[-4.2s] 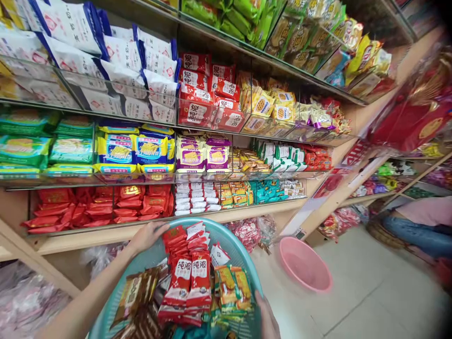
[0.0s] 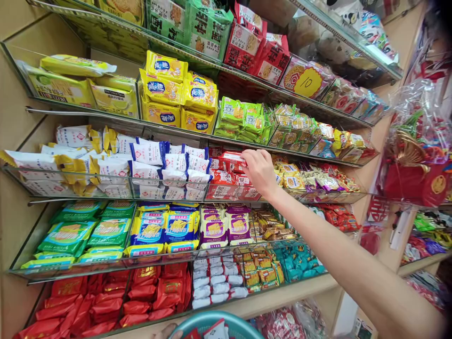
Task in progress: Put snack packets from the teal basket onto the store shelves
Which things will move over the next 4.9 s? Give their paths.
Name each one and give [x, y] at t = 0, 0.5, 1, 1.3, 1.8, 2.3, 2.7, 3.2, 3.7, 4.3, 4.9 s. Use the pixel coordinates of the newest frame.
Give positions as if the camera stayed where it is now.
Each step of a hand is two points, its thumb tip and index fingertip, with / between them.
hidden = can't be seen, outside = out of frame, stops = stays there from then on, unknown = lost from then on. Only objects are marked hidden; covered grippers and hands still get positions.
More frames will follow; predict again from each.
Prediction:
red and white snack packet: [236, 158] [260, 227] [252, 266] [249, 311] outside outside outside outside outside outside outside
right hand: [244, 163]/[238, 159] [269, 239]/[277, 228] [261, 279]/[258, 275] [258, 327]/[256, 320] outside outside outside outside outside outside outside

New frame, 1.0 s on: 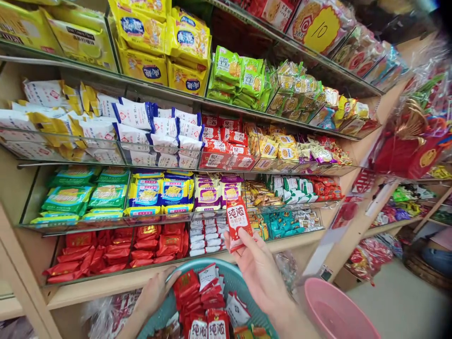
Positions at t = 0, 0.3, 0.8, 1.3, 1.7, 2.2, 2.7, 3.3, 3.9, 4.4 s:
teal plastic basket: [205, 309] outside outside outside outside outside outside stops
red and white snack packet: [237, 223] [233, 256] [231, 308] [213, 324] [206, 337] outside outside outside stops
right hand: [242, 231]/[241, 229] [238, 264]/[238, 261] [236, 304]/[233, 299] [216, 312]/[220, 300] [215, 309]/[219, 308] [201, 321]/[200, 308] [204, 324]/[200, 314] outside/[195, 304] outside/[192, 303] outside/[191, 307]

